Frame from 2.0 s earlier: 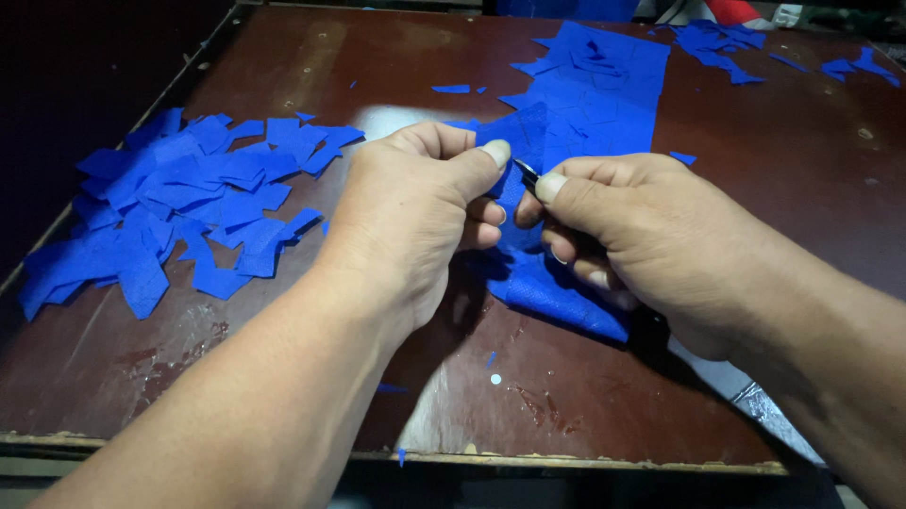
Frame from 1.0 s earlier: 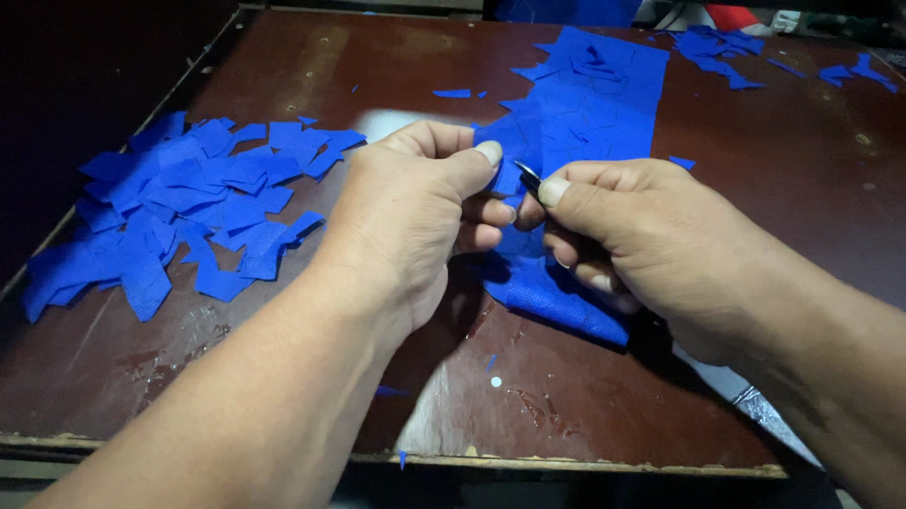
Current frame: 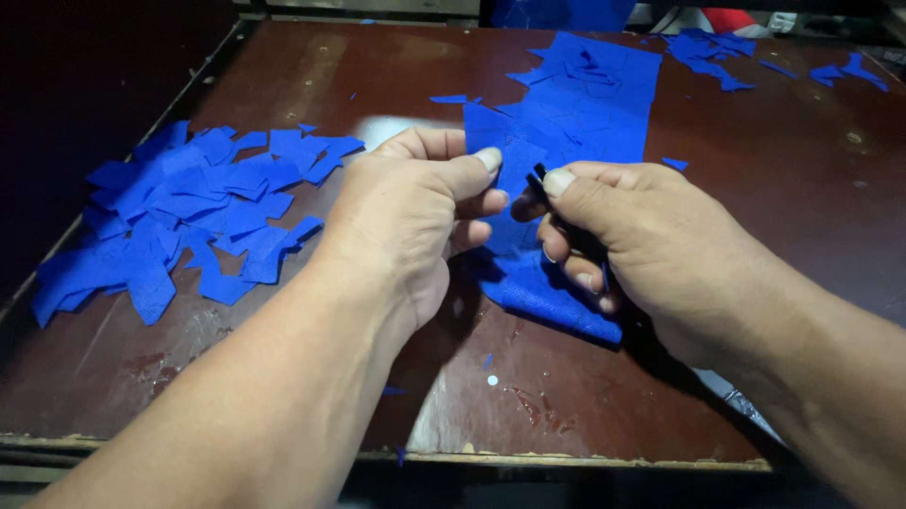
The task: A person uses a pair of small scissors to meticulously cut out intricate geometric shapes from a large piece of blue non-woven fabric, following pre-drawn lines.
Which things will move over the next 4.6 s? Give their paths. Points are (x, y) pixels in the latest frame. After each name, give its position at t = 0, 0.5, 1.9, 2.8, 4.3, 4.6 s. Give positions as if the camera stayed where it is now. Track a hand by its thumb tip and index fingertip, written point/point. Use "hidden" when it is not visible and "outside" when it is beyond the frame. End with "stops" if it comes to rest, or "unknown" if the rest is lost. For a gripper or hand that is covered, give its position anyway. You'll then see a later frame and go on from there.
small black scissors: (546, 195) (551, 203) (562, 211) (559, 200) (543, 175) (542, 178)
left hand: (503, 155)/(477, 148) (515, 165)/(490, 158) (530, 165)/(494, 186) (523, 164)/(496, 188) (540, 160)/(496, 194) (536, 162)/(494, 195)
right hand: (545, 176)/(540, 224) (546, 173)/(546, 233) (557, 169)/(564, 226) (554, 169)/(530, 207) (548, 173)/(560, 226) (551, 176)/(551, 216)

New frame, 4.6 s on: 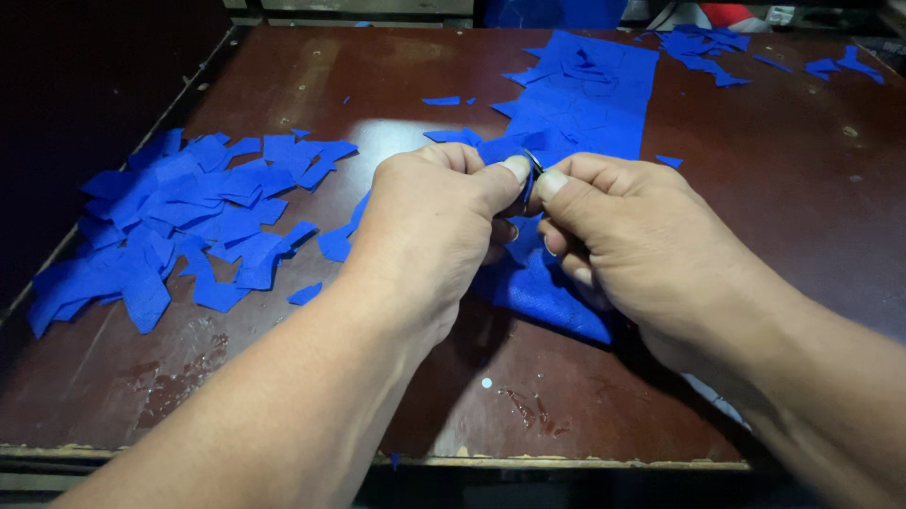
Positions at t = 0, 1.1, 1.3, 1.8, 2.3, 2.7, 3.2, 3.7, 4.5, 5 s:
small black scissors: (532, 178) (565, 215) (562, 220) (554, 217) (529, 174) (530, 170) (531, 169) (532, 168) (586, 209) (580, 211)
large blue fabric sheet: (575, 137) (572, 140) (571, 141) (570, 143) (570, 142) (570, 142) (570, 141) (571, 139) (561, 150) (549, 161)
small cut blue fabric piece: hidden hidden hidden hidden hidden hidden hidden hidden (472, 151) (453, 142)
left hand: (526, 162)/(483, 196) (503, 165)/(501, 167) (493, 153)/(491, 172) (494, 144)/(488, 170) (506, 160)/(494, 184) (514, 162)/(500, 186) (518, 158)/(501, 187) (521, 162)/(506, 189) (482, 166)/(476, 150) (465, 166)/(439, 139)
right hand: (541, 176)/(542, 216) (554, 169)/(526, 205) (546, 174)/(518, 217) (537, 176)/(520, 221) (536, 177)/(533, 219) (534, 181)/(553, 232) (534, 180)/(550, 228) (534, 180)/(550, 227) (575, 152)/(545, 188) (570, 159)/(536, 193)

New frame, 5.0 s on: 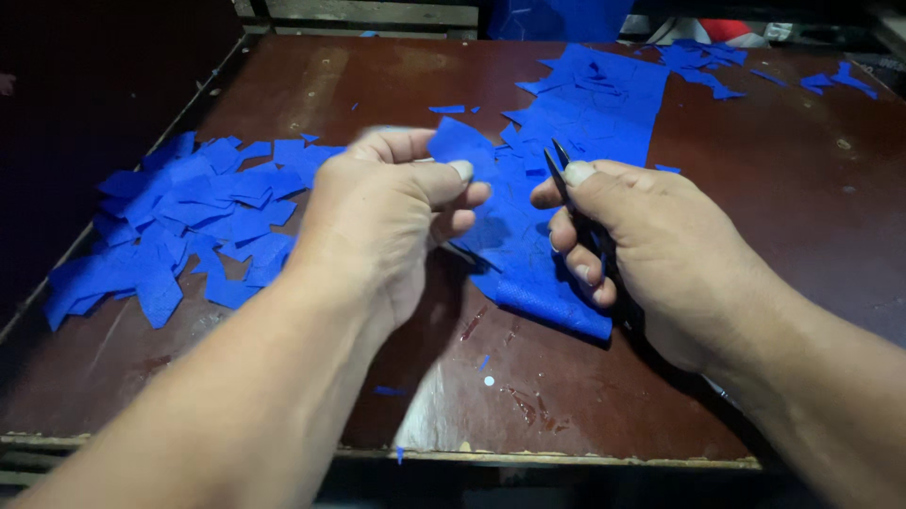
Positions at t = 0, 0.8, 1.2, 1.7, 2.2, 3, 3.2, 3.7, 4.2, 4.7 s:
small black scissors: (582, 216) (577, 216) (590, 223) (573, 224) (621, 230) (669, 185) (659, 166) (663, 162) (644, 151) (666, 168)
large blue fabric sheet: (559, 163) (559, 163) (559, 163) (559, 163) (564, 158) (556, 152) (554, 129) (548, 117) (540, 133) (526, 109)
left hand: (472, 171)/(447, 145) (372, 102)/(393, 88) (356, 126)/(380, 121) (456, 225)/(419, 225) (485, 204)/(467, 197) (484, 108)/(470, 132) (549, 160)/(526, 158) (516, 139)/(506, 160) (503, 108)/(484, 117) (481, 109)/(450, 117)
right hand: (573, 166)/(540, 198) (568, 169)/(537, 199) (574, 167)/(546, 193) (561, 174)/(532, 207) (583, 256)/(625, 237) (602, 155)/(638, 150) (600, 109)/(628, 109) (594, 126)/(621, 118) (584, 106)/(609, 153) (599, 141)/(608, 130)

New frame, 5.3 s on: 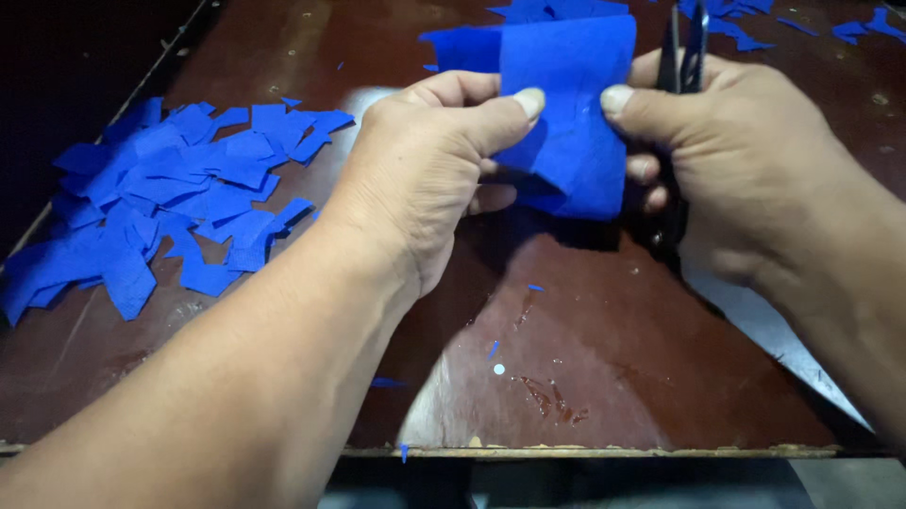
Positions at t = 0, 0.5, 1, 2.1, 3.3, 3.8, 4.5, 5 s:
small black scissors: (678, 127) (671, 120) (660, 166) (708, 112) outside (846, 192) (746, 127) (761, 100)
large blue fabric sheet: (566, 99) (566, 106) (519, 135) (567, 118) (446, 142) (439, 141) (566, 135) (546, 131)
jagged blue fabric offcut: hidden hidden hidden hidden (582, 347) (587, 341) (624, 351) (629, 348)
left hand: (537, 98)/(522, 96) (554, 105)/(530, 114) (467, 180)/(469, 115) (585, 198)/(592, 177) (592, 118)/(605, 86) (625, 95)/(597, 93) (510, 159)/(476, 137) (320, 125)/(326, 90)
right hand: (602, 107)/(628, 84) (590, 120)/(610, 107) (649, 11)/(620, 110) (652, 185)/(645, 180) (848, 65)/(821, 102) (866, 95)/(802, 135) (706, 147)/(724, 112) (712, 132)/(732, 72)

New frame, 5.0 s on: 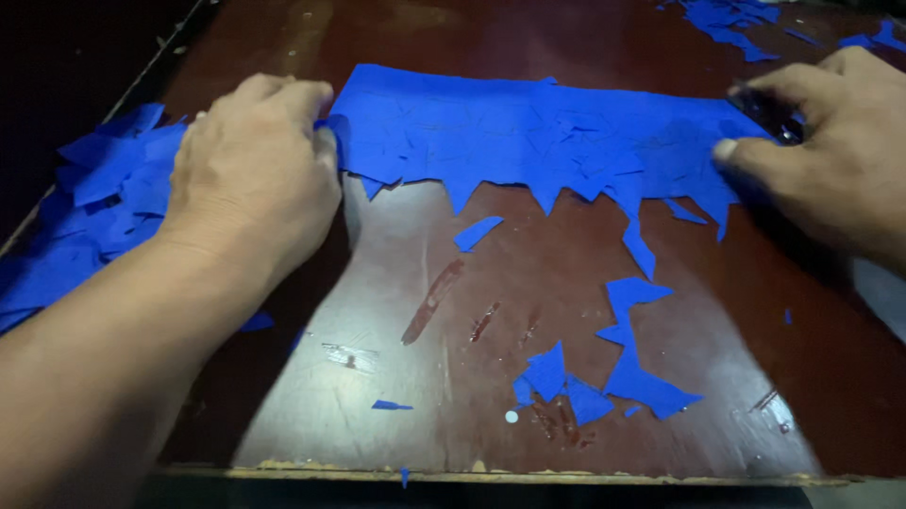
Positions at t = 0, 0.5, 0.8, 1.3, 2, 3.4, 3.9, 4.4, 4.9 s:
small black scissors: (769, 113) (661, 147) (676, 136) (682, 133) (678, 143) (724, 87) (551, 253) (554, 237) (535, 219)
large blue fabric sheet: (552, 141) (558, 139) (568, 139) (585, 134) (580, 122) (623, 118) (618, 118) (587, 109) (574, 116)
left hand: (322, 132)/(329, 96) (398, 167)/(389, 167) (368, 135)/(345, 141) (308, 143)/(317, 141) (317, 108)/(321, 50) (476, 100)/(454, 91) (448, 104)/(442, 98) (446, 104)/(434, 98) (467, 142)/(432, 119)
right hand: (719, 144)/(740, 84) (617, 168)/(634, 128) (644, 158)/(654, 140) (657, 152)/(672, 145) (673, 133)/(652, 98) (680, 99)/(661, 106) (527, 178)/(488, 212) (536, 172)/(490, 208) (526, 165)/(515, 255)

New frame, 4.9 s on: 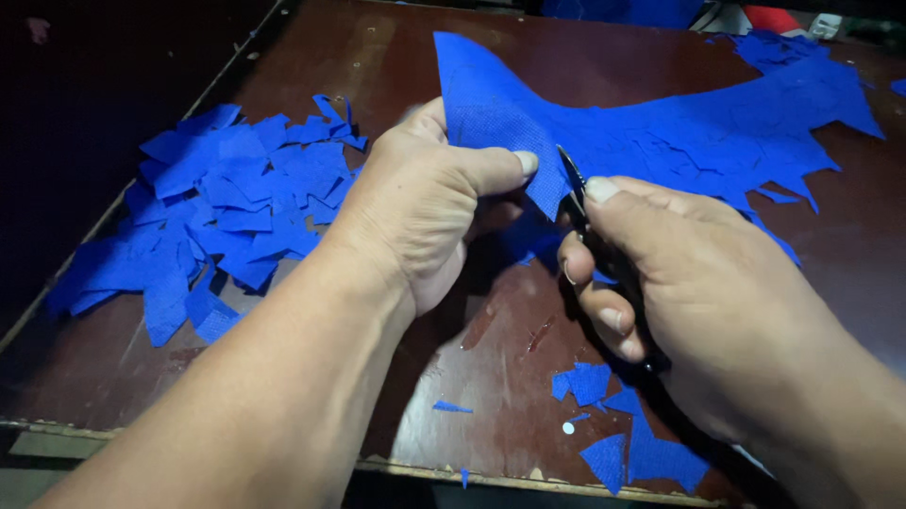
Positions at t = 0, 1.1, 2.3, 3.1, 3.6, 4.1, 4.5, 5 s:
small black scissors: (597, 240) (600, 241) (586, 222) (641, 255) (612, 250) (566, 206) (567, 196) (573, 197)
large blue fabric sheet: (644, 144) (642, 142) (635, 142) (634, 140) (638, 135) (622, 120) (622, 115) (626, 112)
left hand: (533, 161)/(502, 138) (535, 169)/(517, 140) (540, 172)/(508, 149) (521, 147)/(507, 125) (530, 167)/(503, 139) (533, 174)/(506, 128) (514, 118)/(506, 120) (538, 140)/(515, 142)
right hand: (592, 188)/(576, 273) (586, 187)/(578, 273) (573, 185)/(584, 234) (636, 204)/(580, 234) (585, 187)/(538, 247) (559, 169)/(562, 229) (561, 160)/(561, 238) (565, 163)/(577, 216)

